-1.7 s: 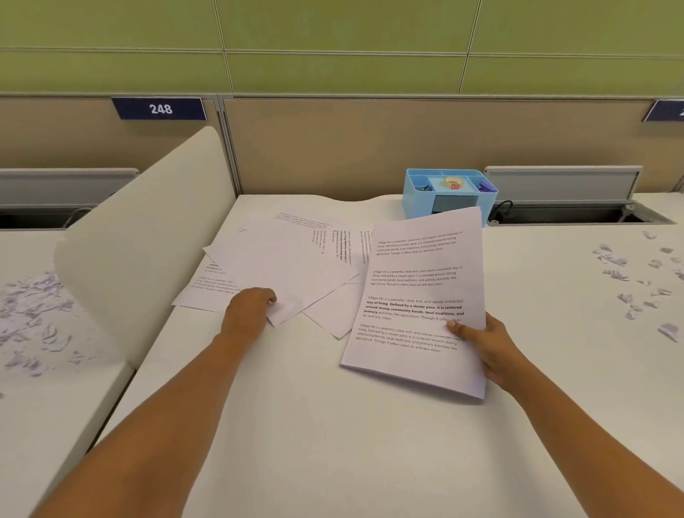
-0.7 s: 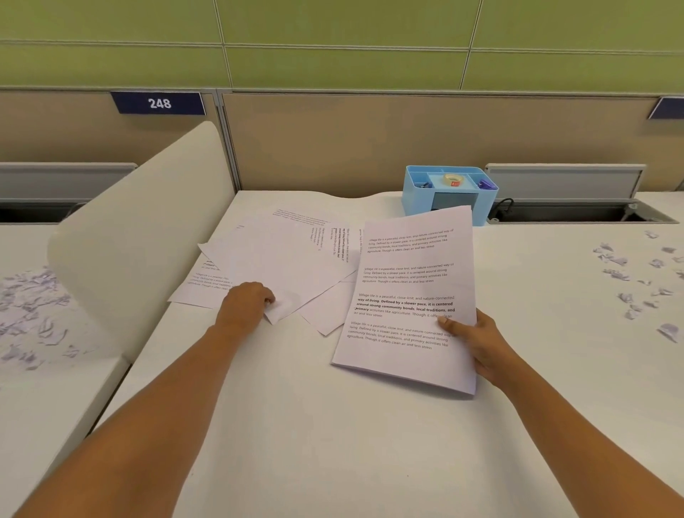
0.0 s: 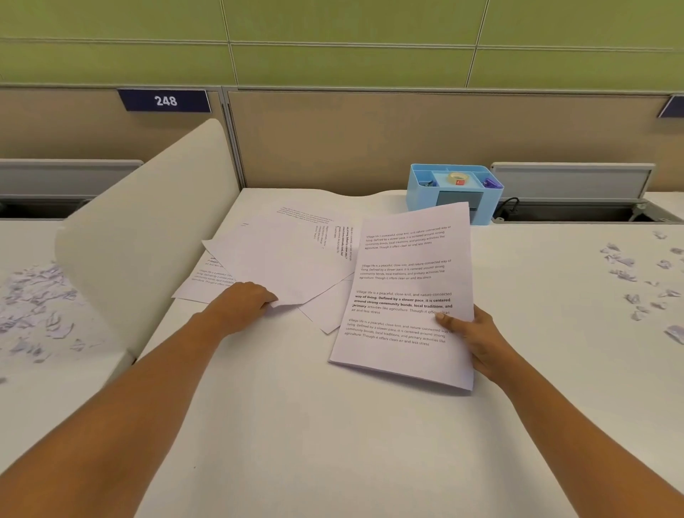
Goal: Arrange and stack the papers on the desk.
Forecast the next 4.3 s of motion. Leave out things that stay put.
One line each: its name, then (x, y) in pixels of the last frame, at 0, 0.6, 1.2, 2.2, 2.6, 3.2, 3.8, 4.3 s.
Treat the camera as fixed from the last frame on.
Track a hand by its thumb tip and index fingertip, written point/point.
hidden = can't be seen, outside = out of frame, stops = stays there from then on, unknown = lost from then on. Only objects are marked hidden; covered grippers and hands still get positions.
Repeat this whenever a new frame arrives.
stack of printed papers: (407, 297) (406, 291) (405, 288) (401, 330) (400, 303) (392, 312) (331, 328) (257, 299)
printed sheet with stamp: (278, 257) (309, 235) (319, 322) (324, 352) (335, 299) (336, 308) (321, 328) (255, 300)
printed paper sheet: (347, 240) (347, 240) (347, 240) (347, 240) (347, 240) (347, 240) (347, 240) (371, 248)
left hand: (264, 297)/(267, 304) (274, 172)/(278, 185) (271, 237)/(275, 236) (408, 293)/(418, 282) (271, 261)/(237, 246) (291, 298)/(282, 271) (289, 320)/(291, 301) (222, 317)/(217, 290)
right hand: (434, 317)/(434, 303) (432, 303)/(433, 290) (425, 307)/(408, 303) (412, 302)/(395, 303) (429, 290)/(412, 288) (419, 288)/(397, 294) (353, 313)/(347, 293) (344, 289)/(352, 268)

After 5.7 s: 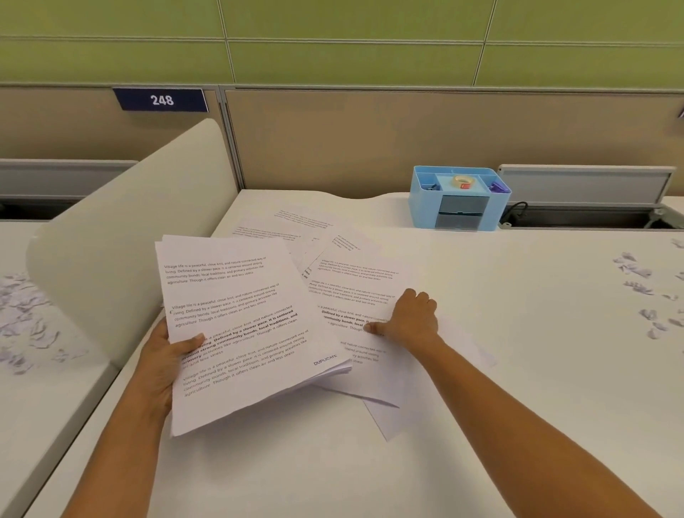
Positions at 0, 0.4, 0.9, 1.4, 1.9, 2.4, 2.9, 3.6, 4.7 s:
stack of printed papers: (246, 326) (251, 332) (242, 329) (267, 336) (285, 352) (263, 353) (241, 356) (253, 352) (268, 354)
printed sheet with stamp: (244, 326) (249, 332) (240, 329) (267, 336) hidden hidden hidden hidden hidden
printed paper sheet: (358, 320) (359, 319) (406, 292) (392, 251) (313, 351) (281, 356) (259, 356) (266, 354) (283, 356)
printed paper sheet: (422, 368) (422, 368) (422, 368) (422, 368) (422, 368) (400, 358) (405, 309) (397, 322) (398, 366)
left hand: (209, 339)/(205, 308) (211, 345)/(206, 315) (204, 343)/(202, 314) (228, 350)/(219, 319) (243, 335)/(249, 317) (217, 363)/(206, 329) (201, 366)/(190, 332) (210, 360)/(200, 326) (225, 363)/(215, 331)
right hand: (365, 323)/(406, 298) (372, 322)/(412, 297) (431, 281)/(443, 269) (439, 236)/(438, 233) (349, 330)/(355, 318) (404, 329)/(433, 311) (450, 310)/(453, 301) (384, 337)/(395, 326) (424, 327)/(414, 305)

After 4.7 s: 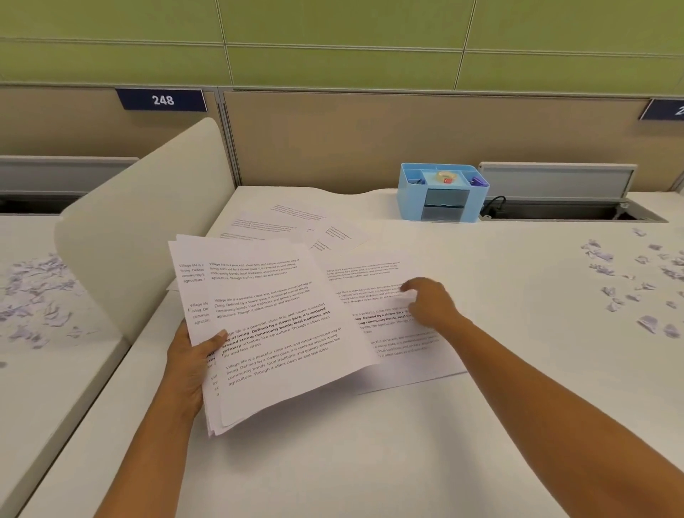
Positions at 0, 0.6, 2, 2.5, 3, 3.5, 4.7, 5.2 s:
stack of printed papers: (269, 326) (270, 324) (372, 220) (407, 226) (400, 232) (405, 266) (399, 271) (401, 273)
printed paper sheet: (385, 318) (392, 294) (420, 189) (403, 212) (395, 218) (399, 251) (391, 249) (395, 254)
printed paper sheet: (256, 229) (256, 229) (256, 229) (256, 229) (256, 229) (241, 250) (283, 292) (285, 287)
left hand: (230, 333)/(221, 306) (229, 333)/(217, 304) (350, 253)/(348, 230) (369, 240)/(370, 221) (364, 263)/(361, 250) (284, 275)/(267, 265) (269, 288)/(219, 265) (266, 288)/(237, 273)
right hand: (411, 303)/(402, 285) (425, 288)/(431, 279) (438, 255)/(433, 231) (433, 251)/(431, 231) (409, 278)/(416, 259) (420, 284)/(421, 278) (411, 281)/(416, 277) (417, 290)/(418, 279)

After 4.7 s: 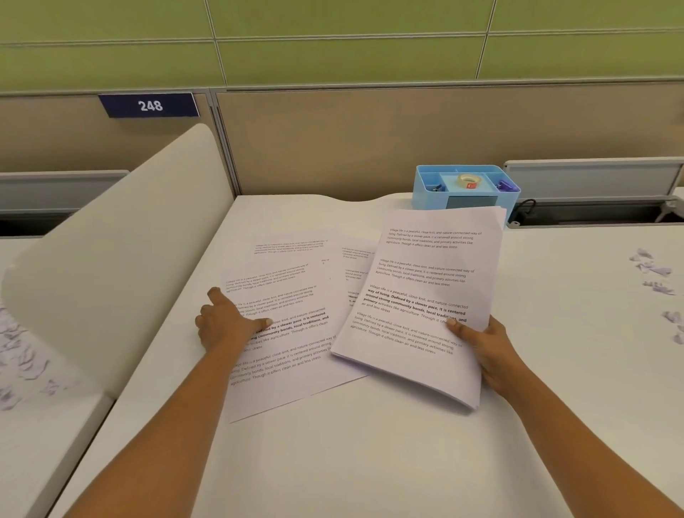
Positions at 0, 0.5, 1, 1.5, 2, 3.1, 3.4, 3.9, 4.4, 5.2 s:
stack of printed papers: (424, 304) (425, 303) (422, 308) (440, 316) (444, 322) (445, 337) (455, 342) (373, 351) (328, 283) (278, 305)
printed paper sheet: (289, 331) (290, 326) (259, 287) (324, 325) (320, 352) (320, 363) (299, 322) (352, 348) (320, 302) (269, 332)
printed paper sheet: (294, 251) (298, 248) (252, 181) (381, 216) (393, 240) (417, 268) (415, 316) hidden hidden hidden
left hand: (272, 322)/(215, 296) (269, 322)/(235, 304) (223, 276)/(202, 257) (291, 301)/(284, 281) (279, 304)/(287, 300) (277, 304)/(290, 310) (243, 281)/(256, 281) (307, 307)/(313, 304) (277, 292)/(269, 269) (266, 366)/(253, 336)
right hand: (441, 321)/(443, 308) (445, 324)/(446, 310) (448, 324)/(448, 307) (446, 300)/(432, 298) (436, 306)/(427, 298) (432, 312)/(427, 299) (438, 320)/(428, 309) (428, 309)/(405, 313) (373, 307)/(369, 292) (320, 350)/(323, 325)

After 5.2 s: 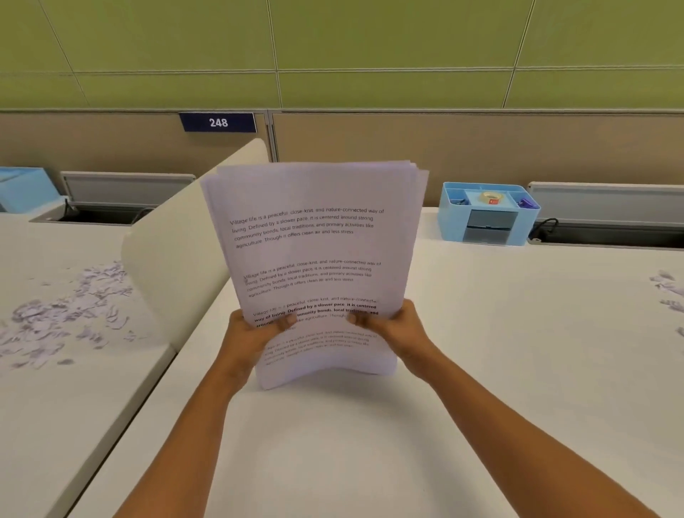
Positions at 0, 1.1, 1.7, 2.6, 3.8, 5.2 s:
stack of printed papers: (318, 276) (241, 300) (267, 315) (281, 325) (301, 333) (347, 339)
printed paper sheet: (318, 276) (241, 300) (267, 315) (281, 325) (301, 333) hidden
printed paper sheet: hidden (447, 350) (439, 432) (444, 398) (432, 344) (368, 324)
left hand: (307, 319)/(297, 298) (239, 328)/(229, 316) (259, 339)/(250, 326) (274, 348)/(263, 335) (294, 356)/(282, 343) (293, 328)/(313, 330)
right hand: (348, 317)/(352, 297) (358, 340)/(360, 336) (402, 341)/(385, 321) (439, 363)/(470, 337) (438, 356)/(423, 344) (407, 319)/(418, 302)

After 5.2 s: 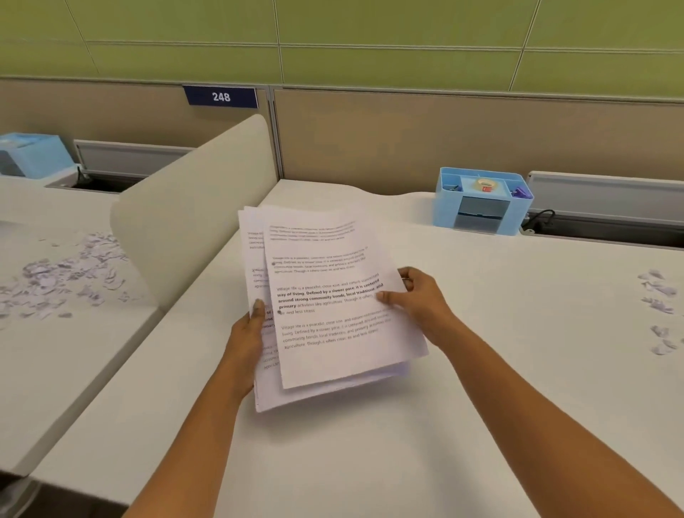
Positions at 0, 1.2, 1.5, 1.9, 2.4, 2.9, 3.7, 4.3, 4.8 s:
stack of printed papers: (315, 312) (346, 238) (347, 251) (346, 254) (348, 257) (306, 223) (342, 251) (338, 281) (341, 285)
printed paper sheet: (337, 299) (346, 238) (347, 251) (346, 254) (348, 257) (306, 223) (342, 251) (338, 281) (341, 285)
left hand: (263, 297)/(284, 302) (321, 226)/(311, 205) (321, 261)/(314, 246) (327, 276)/(319, 259) (314, 286)/(316, 277) (299, 268)/(299, 257) (261, 295)/(265, 264) (274, 302)/(270, 275) (276, 306)/(269, 281)
right hand: (373, 297)/(386, 282) (375, 232)/(383, 213) (374, 268)/(379, 251) (370, 288)/(375, 269) (370, 318)/(372, 298) (402, 284)/(393, 267) (421, 274)/(414, 251) (407, 287)/(408, 266) (408, 289)/(410, 268)

